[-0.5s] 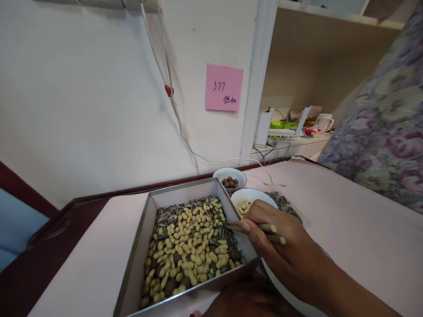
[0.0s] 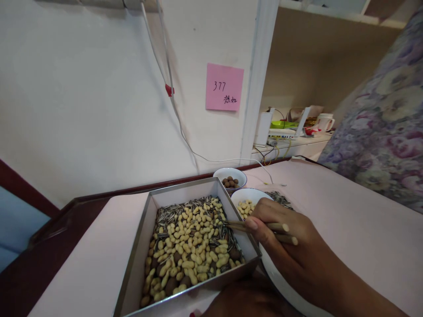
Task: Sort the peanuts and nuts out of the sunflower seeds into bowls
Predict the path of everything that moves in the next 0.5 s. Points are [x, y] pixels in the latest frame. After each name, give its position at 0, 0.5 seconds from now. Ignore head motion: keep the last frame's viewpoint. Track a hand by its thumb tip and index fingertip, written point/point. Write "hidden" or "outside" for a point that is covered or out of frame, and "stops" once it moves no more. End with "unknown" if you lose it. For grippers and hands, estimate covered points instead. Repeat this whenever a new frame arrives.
pair of wooden chopsticks: [262, 230] [352, 193]
right hand: [250, 215]/[263, 242] [363, 185]/[343, 200]

